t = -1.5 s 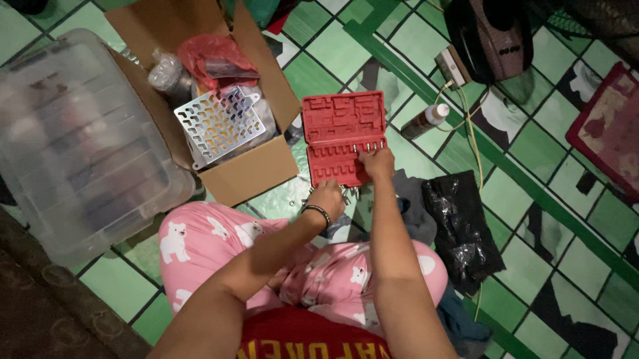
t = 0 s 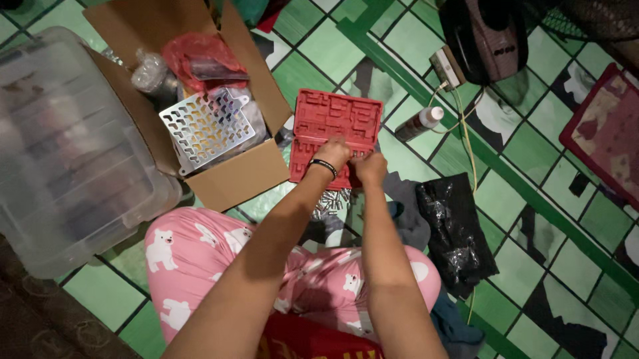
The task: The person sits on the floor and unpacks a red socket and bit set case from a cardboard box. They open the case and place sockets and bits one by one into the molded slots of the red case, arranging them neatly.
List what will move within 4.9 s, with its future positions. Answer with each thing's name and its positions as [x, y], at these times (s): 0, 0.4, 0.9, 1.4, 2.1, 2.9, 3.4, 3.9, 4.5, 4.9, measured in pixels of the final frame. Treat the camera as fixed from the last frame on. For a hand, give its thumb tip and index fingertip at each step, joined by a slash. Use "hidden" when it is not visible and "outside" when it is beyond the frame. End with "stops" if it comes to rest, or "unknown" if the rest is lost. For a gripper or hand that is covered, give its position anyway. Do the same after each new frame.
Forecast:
red plastic socket case: [336, 138] [336, 138] [336, 138] [336, 138] [336, 138] [336, 138] [336, 138] [336, 138] [340, 139] [344, 153]
gray cloth: [406, 211] [406, 211] [406, 211] [406, 211] [406, 211] [406, 211] [406, 211] [406, 211] [406, 211] [410, 225]
left hand: [342, 154]/[343, 150] [344, 154]/[342, 148] [343, 156]/[343, 153] [339, 203]/[340, 199] [329, 193]/[338, 180] [315, 188]/[318, 184] [316, 192]/[317, 183] [312, 170]/[305, 152] [306, 146]/[293, 132] [313, 166]/[320, 154]
right hand: [354, 159]/[363, 163] [357, 192]/[363, 188] [358, 165]/[370, 173] [360, 160]/[366, 164] [348, 206]/[360, 197] [369, 161]/[372, 162] [369, 158]/[369, 160] [352, 174]/[364, 174] [416, 224]/[423, 218] [410, 241]/[419, 229]

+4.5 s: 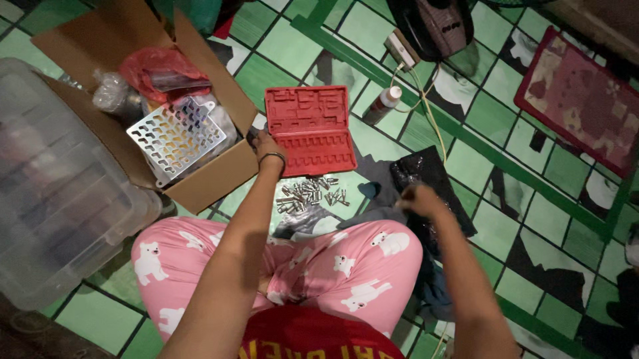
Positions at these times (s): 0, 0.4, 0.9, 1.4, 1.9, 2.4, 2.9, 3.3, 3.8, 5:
red plastic socket case: [310, 132] [315, 145] [324, 153] [362, 177] [484, 256] [469, 282] [477, 283] [471, 281] [461, 275] [291, 149]
gray cloth: [379, 191] [384, 204] [453, 240] [442, 233] [513, 290] [491, 307] [519, 309] [522, 312] [495, 286] [438, 304]
left hand: [277, 144]/[263, 131] [287, 163]/[292, 150] [294, 175]/[265, 135] [326, 206]/[310, 142] [431, 272]/[454, 213] [427, 291]/[452, 239] [434, 289]/[455, 235] [429, 292]/[450, 237] [426, 291]/[448, 239] [262, 202]/[228, 146]
right hand: [396, 204]/[403, 197] [393, 222]/[400, 209] [498, 217]/[488, 205] [433, 206]/[471, 180] [476, 283]/[476, 263] [474, 297]/[478, 276] [500, 281]/[521, 267] [514, 287]/[537, 283] [483, 280]/[502, 275] [454, 257]/[477, 250]

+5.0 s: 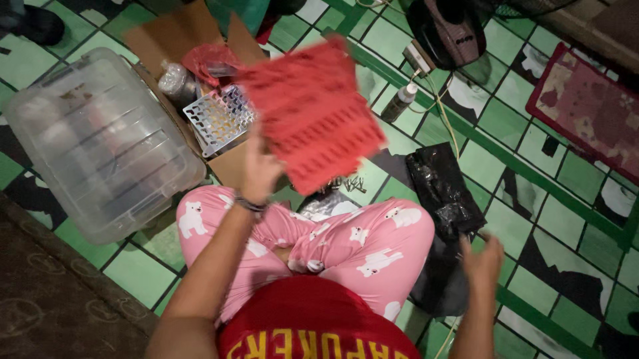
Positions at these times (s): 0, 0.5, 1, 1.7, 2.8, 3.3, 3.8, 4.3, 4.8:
red plastic socket case: [312, 115] [238, 122] [245, 131] [234, 130] [232, 127] [234, 127] stops
small silver socket: hidden hidden hidden [238, 178] [222, 187] stops
short silver socket: hidden hidden hidden hidden hidden [332, 161] [225, 156] [219, 160] [221, 161]
left hand: [285, 162]/[259, 112] [227, 177]/[185, 136] [229, 179]/[194, 142] [228, 178]/[190, 144] [239, 181]/[189, 143] stops
right hand: [462, 237]/[485, 232] [354, 172]/[355, 168] [354, 175]/[359, 173] [258, 181]/[258, 173] [333, 182]/[334, 180] [328, 164]/[334, 162] [233, 162]/[237, 153] [233, 170]/[227, 158] [234, 166]/[227, 161]

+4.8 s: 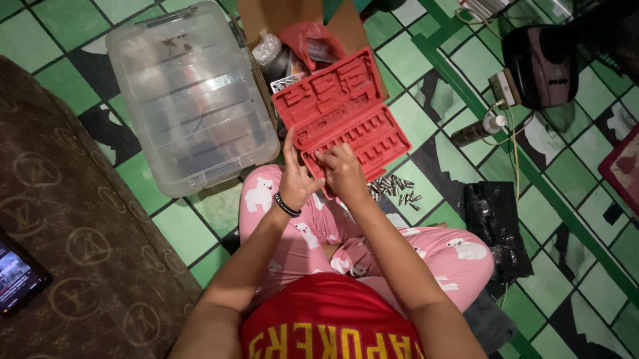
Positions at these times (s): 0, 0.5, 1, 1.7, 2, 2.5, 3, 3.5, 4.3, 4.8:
slim metal socket bit: hidden hidden hidden hidden [383, 166] [341, 196] [327, 184] stops
silver socket bit: hidden hidden hidden hidden hidden hidden hidden hidden [379, 152] [325, 149]
left hand: [325, 180]/[290, 128] [322, 179]/[284, 129] [323, 179]/[288, 128] [316, 181]/[301, 131] stops
right hand: [320, 161]/[317, 155] [429, 153]/[432, 152] [370, 194]/[373, 184] [384, 182]/[387, 180] [384, 175]/[387, 168] [326, 187]/[331, 181] [380, 188]/[381, 181] [356, 200]/[365, 188] [374, 157]/[381, 146] [327, 155]/[328, 143]

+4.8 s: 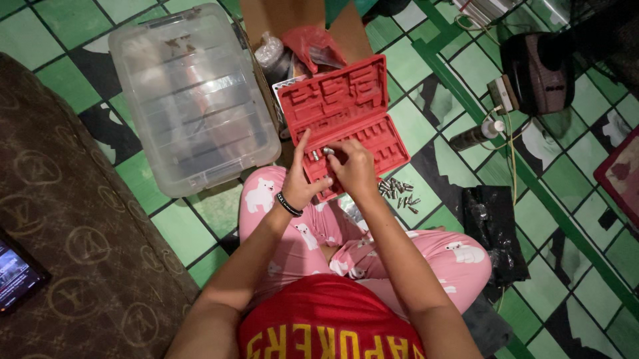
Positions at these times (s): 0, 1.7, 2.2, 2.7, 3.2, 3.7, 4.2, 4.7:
silver socket bit: hidden hidden hidden hidden hidden [420, 161] [326, 155] [325, 155]
right hand: [331, 157]/[331, 144] [399, 175]/[399, 183] [374, 190]/[383, 185] [360, 204]/[365, 198] [368, 197]/[373, 193] [409, 160]/[419, 156] [325, 163]/[327, 149] [331, 162]/[325, 149]

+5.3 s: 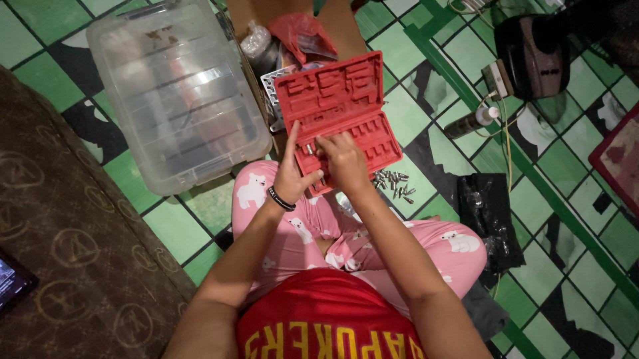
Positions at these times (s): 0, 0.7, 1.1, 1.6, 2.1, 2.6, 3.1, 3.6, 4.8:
silver socket bit: [316, 146] [317, 147] [324, 149] [326, 151] [328, 150] [329, 150] [331, 150] [344, 157] [347, 159]
right hand: [324, 155]/[319, 140] [318, 152]/[317, 144] [324, 155]/[329, 145] [325, 157]/[338, 144] [324, 157]/[341, 144] [329, 155]/[339, 144] [337, 155]/[337, 143] [349, 159]/[343, 146] [355, 164]/[346, 145]

